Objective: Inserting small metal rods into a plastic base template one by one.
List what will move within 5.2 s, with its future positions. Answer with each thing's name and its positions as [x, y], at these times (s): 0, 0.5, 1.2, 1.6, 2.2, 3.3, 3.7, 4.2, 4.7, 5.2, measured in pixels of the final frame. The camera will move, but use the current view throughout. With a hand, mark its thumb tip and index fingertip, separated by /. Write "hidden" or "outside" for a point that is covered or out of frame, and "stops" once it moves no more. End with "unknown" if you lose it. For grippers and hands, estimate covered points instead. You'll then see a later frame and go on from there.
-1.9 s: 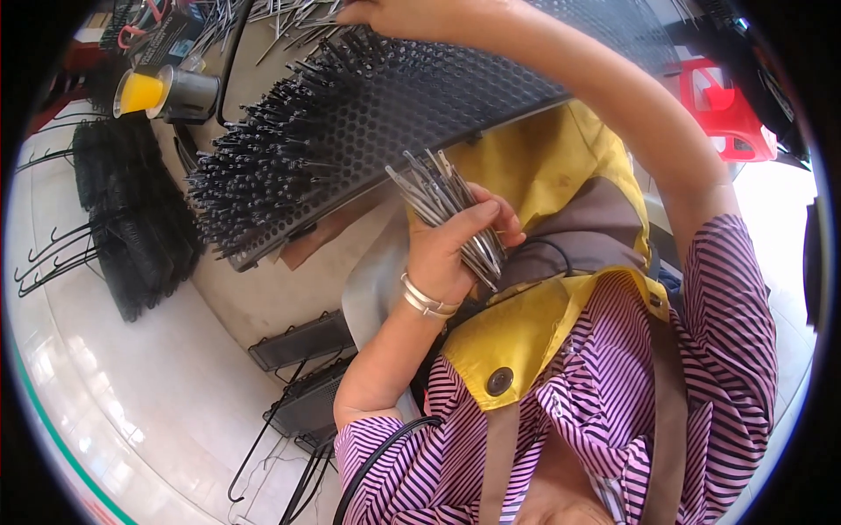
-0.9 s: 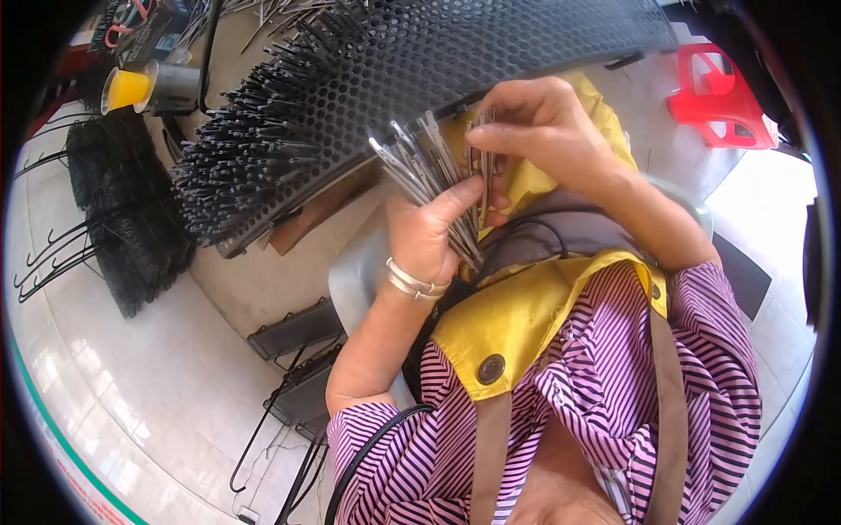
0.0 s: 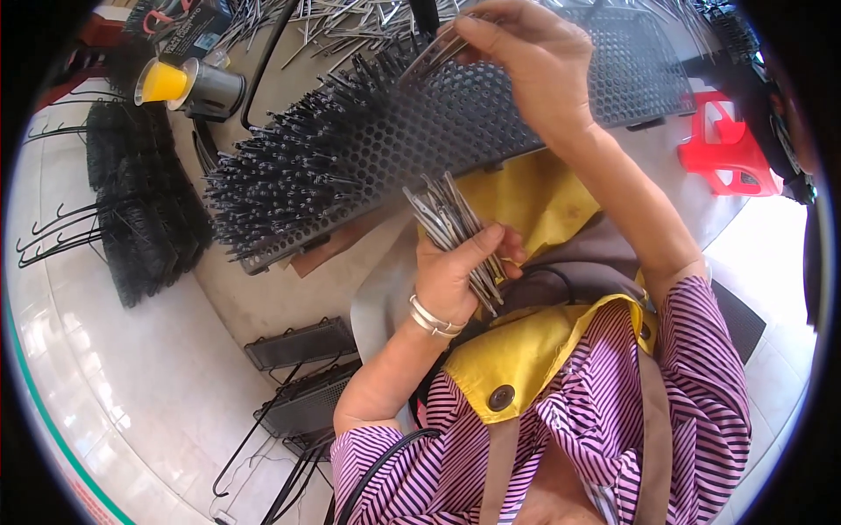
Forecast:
small bunch of metal rods: [434, 55] [409, 68] hidden hidden hidden hidden hidden hidden hidden hidden
small bunch of metal rods: hidden hidden hidden hidden [518, 186] [433, 36] [395, 53] hidden hidden hidden
left hand: [493, 230]/[496, 229] [492, 228]/[495, 228] [491, 223]/[493, 226] [500, 234]/[503, 233] [491, 225]/[494, 221] [498, 229]/[498, 224] [497, 228]/[498, 225] [496, 224]/[501, 224] [495, 222]/[501, 221] [497, 224]/[507, 210]
right hand: [471, 20]/[470, 14] [419, 54]/[421, 43] [378, 50]/[394, 45] [469, 184]/[473, 168] [519, 155]/[520, 156] [449, 15]/[452, 9] [407, 44]/[404, 28] [393, 58]/[388, 50] [482, 155]/[477, 140] [501, 181]/[500, 184]

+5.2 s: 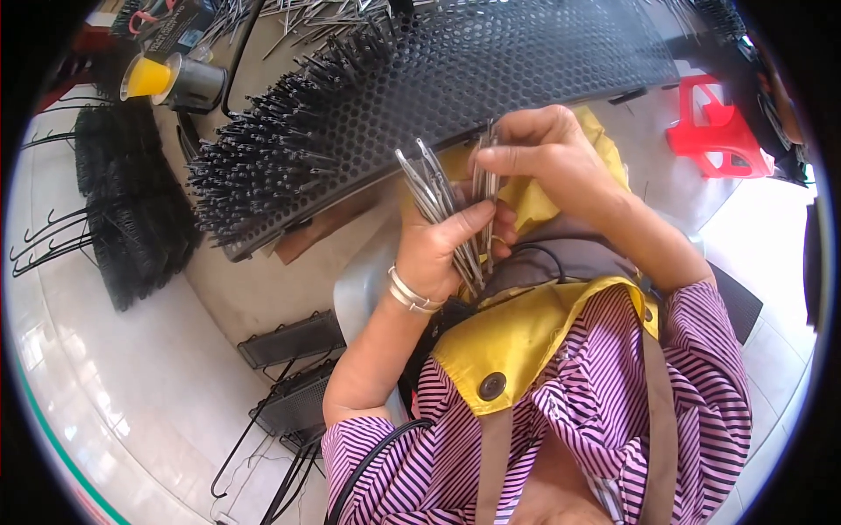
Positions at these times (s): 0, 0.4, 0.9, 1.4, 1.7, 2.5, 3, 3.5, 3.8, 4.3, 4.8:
large bundle of metal rods: [443, 210] [434, 208] [408, 208] [402, 201] [409, 206] [431, 211] [425, 202] [424, 206] [410, 201] [422, 204] [413, 182]
small bunch of metal rods: [486, 177] [498, 152] [465, 80] [468, 102] [479, 61] [406, 37] [353, 45] hidden hidden hidden hidden
single metal rod: hidden hidden hidden hidden [481, 135] [493, 156] [489, 145] [486, 151] [472, 125] [407, 87] hidden
left hand: [484, 202]/[494, 189] [473, 197]/[474, 186] [440, 182]/[453, 174] [441, 177]/[441, 177] [453, 189]/[455, 192] [469, 193]/[469, 198] [465, 185]/[465, 190] [463, 188]/[465, 193] [447, 182]/[449, 182] [436, 175]/[456, 179] [440, 166]/[454, 174]
right hand: [485, 157]/[485, 161] [507, 105]/[503, 107] [489, 25]/[486, 34] [481, 54]/[478, 62] [501, 23]/[498, 27] [412, 40]/[401, 30] [368, 38]/[375, 27] [362, 55]/[383, 38] [481, 50]/[486, 41] [433, 27]/[429, 20] [330, 71]/[314, 62]

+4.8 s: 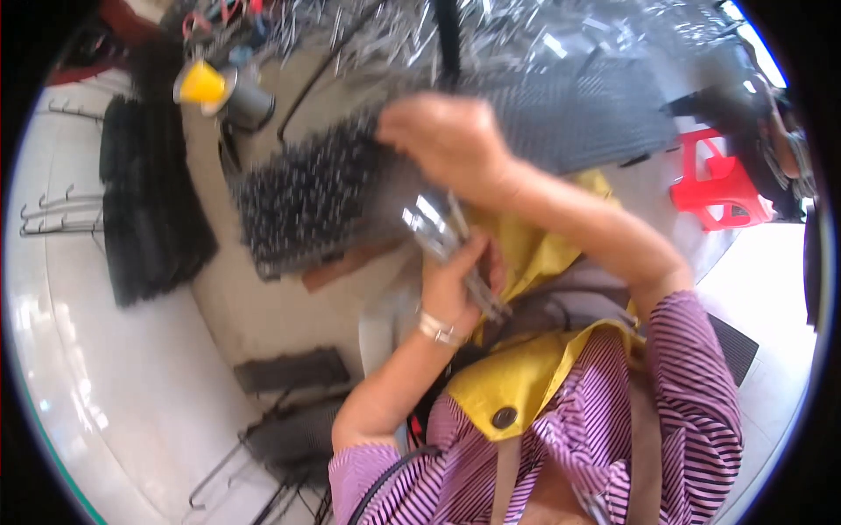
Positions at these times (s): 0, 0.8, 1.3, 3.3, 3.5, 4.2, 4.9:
large bundle of metal rods: [447, 247] [449, 260] [500, 296] [456, 294] [435, 285] [443, 289] [446, 290]
small bunch of metal rods: hidden hidden hidden [503, 271] [502, 204] [457, 93] [444, 91]
left hand: [472, 235]/[483, 243] [466, 236]/[468, 241] [525, 279]/[527, 275] [488, 282]/[492, 272] [459, 272]/[468, 266] [466, 276]/[475, 269] [470, 276]/[478, 271]
right hand: [391, 140]/[379, 129] [365, 205]/[376, 180] [466, 271]/[489, 255] [499, 250]/[499, 248] [514, 174]/[509, 170] [471, 63]/[470, 67] [444, 76]/[444, 72]

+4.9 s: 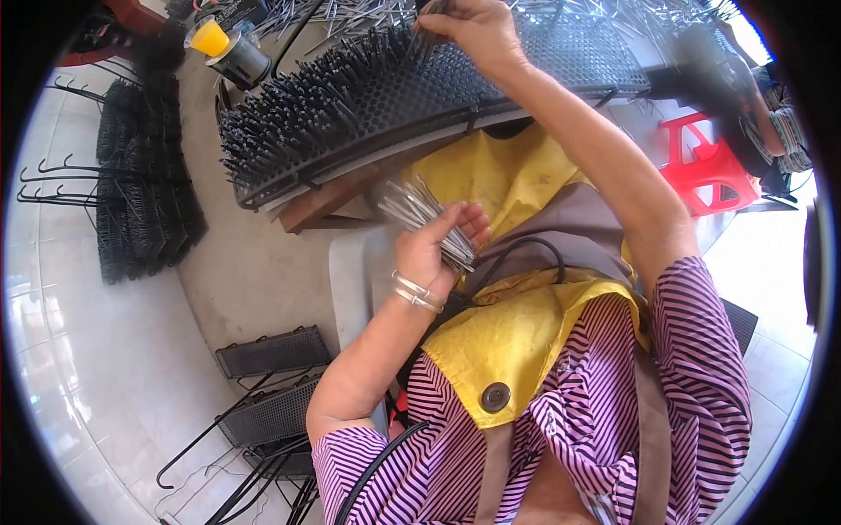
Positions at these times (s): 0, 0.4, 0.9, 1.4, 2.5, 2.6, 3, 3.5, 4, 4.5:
large bundle of metal rods: [427, 223] [426, 221] [424, 219] [421, 218] [451, 226] [454, 226] [448, 223] [451, 221] [434, 222] [439, 219]
small bunch of metal rods: [426, 31] [418, 26] [402, 24] hidden hidden hidden hidden hidden hidden hidden
small bunch of metal rods: hidden hidden hidden hidden hidden hidden hidden hidden [476, 186] [416, 54]
left hand: [452, 207]/[462, 205] [450, 206]/[460, 204] [449, 204]/[459, 203] [447, 205]/[456, 203] [476, 219]/[488, 218] [478, 218]/[489, 217] [468, 211]/[483, 212] [477, 214]/[495, 212] [459, 209]/[467, 202] [460, 210]/[469, 205]
right hand: [425, 18]/[426, 16] [412, 30]/[414, 27] [405, 32]/[423, 26] [398, 29]/[402, 20] [415, 25]/[418, 11] [414, 30]/[413, 16] [427, 57]/[422, 37] [459, 196]/[457, 200] [473, 162]/[471, 163] [430, 29]/[427, 27]

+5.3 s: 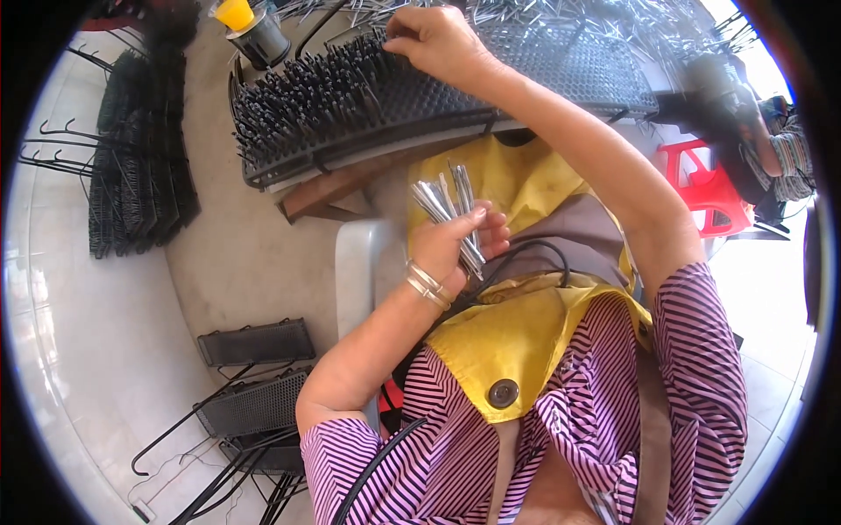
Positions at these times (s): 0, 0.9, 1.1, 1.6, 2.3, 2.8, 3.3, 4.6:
small bunch of metal rods: hidden [481, 189] [491, 192] [492, 188] [470, 51] [464, 33] [455, 45] hidden
left hand: [480, 213]/[486, 206] [487, 209]/[498, 199] [484, 208]/[489, 197] [481, 206]/[483, 199] [467, 201]/[477, 200] [471, 201]/[480, 202] [472, 204]/[481, 203] [482, 206]/[492, 204]
right hand: [387, 45]/[395, 34] [478, 179]/[477, 181] [488, 168]/[488, 171] [494, 161]/[492, 153] [492, 30]/[492, 26] [466, 30]/[466, 21] [465, 29]/[465, 22] [447, 35]/[457, 26]

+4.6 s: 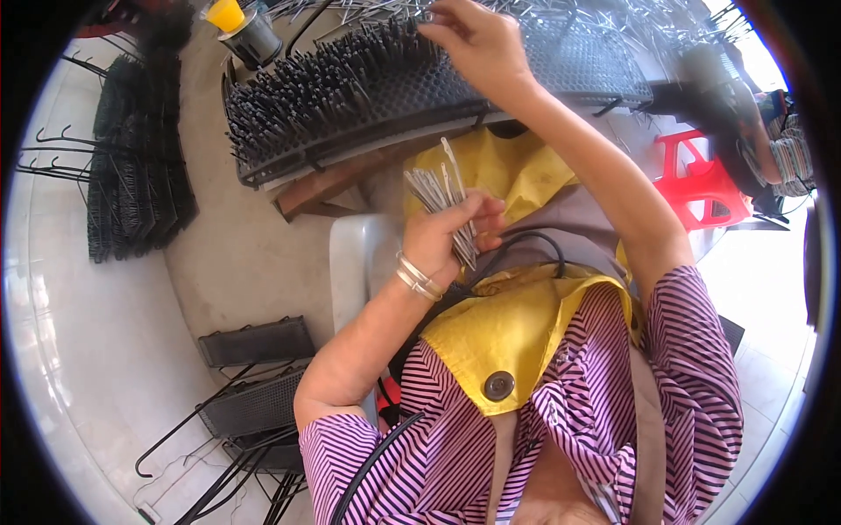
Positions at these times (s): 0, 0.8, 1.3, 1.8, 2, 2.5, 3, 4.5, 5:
large bundle of metal rods: [447, 210] [450, 222] [439, 214] [428, 211] [431, 214] [434, 215] [435, 217] [436, 216] [453, 221]
small bunch of metal rods: hidden [481, 174] [468, 171] [463, 57] [451, 50] [406, 32] [371, 51] hidden hidden
left hand: [471, 198]/[482, 197] [482, 210]/[492, 204] [469, 198]/[479, 190] [445, 182]/[464, 179] [449, 185]/[467, 184] [454, 187]/[470, 187] [455, 191]/[470, 188] [459, 192]/[476, 184] [475, 205]/[490, 199]
right hand: [429, 30]/[439, 20] [476, 152]/[469, 157] [466, 154]/[456, 156] [483, 37]/[477, 36] [470, 28]/[469, 27] [400, 35]/[403, 30] [369, 54]/[370, 40] [427, 108]/[432, 110] [461, 176]/[460, 177]

